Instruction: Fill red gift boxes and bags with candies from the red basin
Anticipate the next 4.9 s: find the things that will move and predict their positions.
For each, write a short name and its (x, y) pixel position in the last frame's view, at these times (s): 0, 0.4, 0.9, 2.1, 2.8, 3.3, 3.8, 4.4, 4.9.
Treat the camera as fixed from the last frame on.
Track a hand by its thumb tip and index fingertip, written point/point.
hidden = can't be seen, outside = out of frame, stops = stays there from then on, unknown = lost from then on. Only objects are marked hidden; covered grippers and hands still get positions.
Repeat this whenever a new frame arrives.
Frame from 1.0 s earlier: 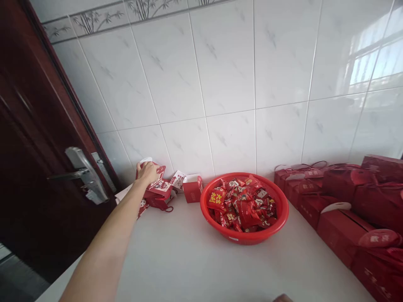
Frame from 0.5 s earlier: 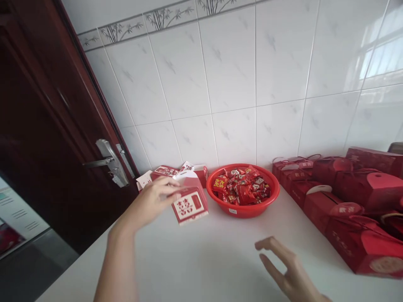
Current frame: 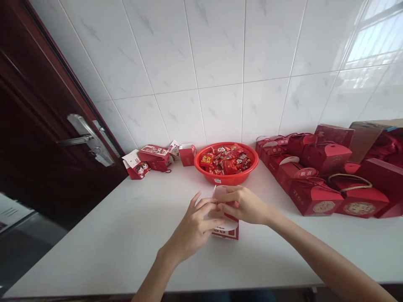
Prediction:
red gable-top gift box with white label: (225, 218) (225, 208) (222, 209) (226, 205) stops
red snack packet with yellow print: hidden hidden hidden (219, 161) (222, 152) (212, 158) (215, 158) (218, 158) (210, 158)
left hand: (213, 218)/(231, 224) (214, 214)/(216, 218) (220, 226)/(217, 196) (220, 154)/(217, 155) (219, 160)/(214, 150) (207, 151)/(206, 151) unknown
right hand: (219, 204)/(221, 212) (238, 200)/(234, 200) (242, 204)/(235, 196) (227, 166)/(216, 153) (225, 156)/(225, 149) (227, 158)/(222, 157) (226, 174)/(224, 174) (226, 153)/(226, 153) (227, 167)/(221, 165)

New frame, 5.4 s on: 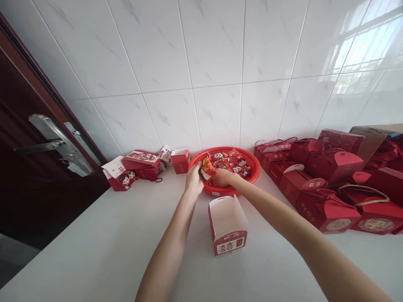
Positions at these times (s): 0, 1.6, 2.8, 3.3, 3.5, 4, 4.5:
red snack packet with yellow print: (207, 167) (211, 168) (213, 169) (214, 172) (215, 179) (209, 180) (221, 179)
red candy packet with round white emblem: hidden hidden (236, 162) (224, 170) (226, 178) (229, 214) (229, 225)
left hand: (202, 160)/(203, 159) (211, 162)/(210, 162) (215, 162)/(213, 160) (218, 160)/(218, 161) (223, 165)/(224, 169) (212, 177)/(217, 172) (225, 179)/(224, 169)

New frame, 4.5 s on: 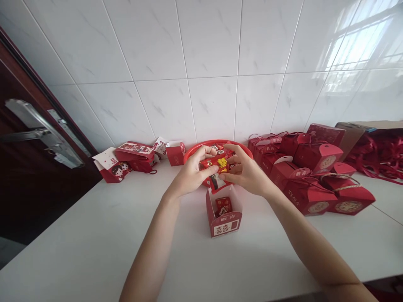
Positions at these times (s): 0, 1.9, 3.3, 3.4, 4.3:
left hand: (220, 167)/(219, 157) (210, 198)/(217, 199) unknown
right hand: (221, 176)/(219, 153) (230, 211)/(237, 209) (225, 205)/(229, 197) (225, 205)/(228, 197) (221, 199)/(221, 205)

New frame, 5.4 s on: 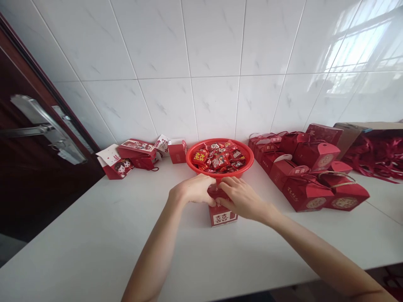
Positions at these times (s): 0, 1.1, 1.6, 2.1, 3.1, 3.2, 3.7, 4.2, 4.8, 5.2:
red gable-top gift box with white label: (223, 206) (291, 199) (385, 179) hidden hidden hidden hidden hidden (360, 176) (360, 176)
red and white gift bag with cartoon couple: (115, 162) (115, 162) (115, 162) (115, 162) hidden hidden hidden (116, 147) (208, 196) (234, 191)
left hand: (214, 205)/(211, 197) (237, 200)/(231, 192) (225, 192)/(221, 185) (224, 192)/(220, 184) unknown
right hand: (218, 199)/(217, 193) (294, 205)/(292, 183) (374, 165)/(385, 164) unknown

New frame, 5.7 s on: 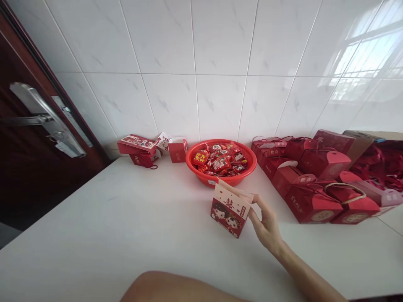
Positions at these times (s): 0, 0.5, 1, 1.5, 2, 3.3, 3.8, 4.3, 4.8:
red and white gift bag with cartoon couple: (230, 209) (223, 201) (225, 211) (224, 213) (227, 206) (225, 212) stops
red candy packet with gold double-happiness print: hidden hidden hidden hidden hidden (217, 162) (220, 158) (216, 152) (212, 152)
white and red candy packet: hidden hidden hidden hidden hidden (224, 154) (228, 150) (232, 147) (234, 146)
right hand: (248, 204)/(243, 205) (249, 199)/(243, 203) (246, 192)/(238, 194) (225, 152)/(226, 149) (225, 152)/(226, 150) (224, 157)/(223, 148) (228, 151)/(229, 148) (234, 145)/(235, 146) (236, 145)/(239, 146)

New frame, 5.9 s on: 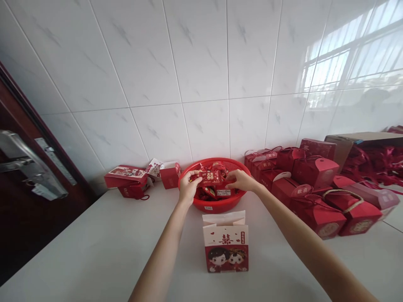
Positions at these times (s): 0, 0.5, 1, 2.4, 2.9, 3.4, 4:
red candy packet with gold double-happiness print: (211, 177) (210, 178) (210, 179) (212, 186) (212, 185) (212, 185) (214, 190)
small dark red wrapped candy: hidden hidden hidden hidden (235, 176) (235, 176) (238, 189)
right hand: (225, 186)/(227, 180) (230, 174)/(230, 173) (228, 177)/(230, 177) (233, 189)/(233, 182) (231, 168)/(238, 173) (236, 168)/(235, 172) (236, 178)/(232, 179)

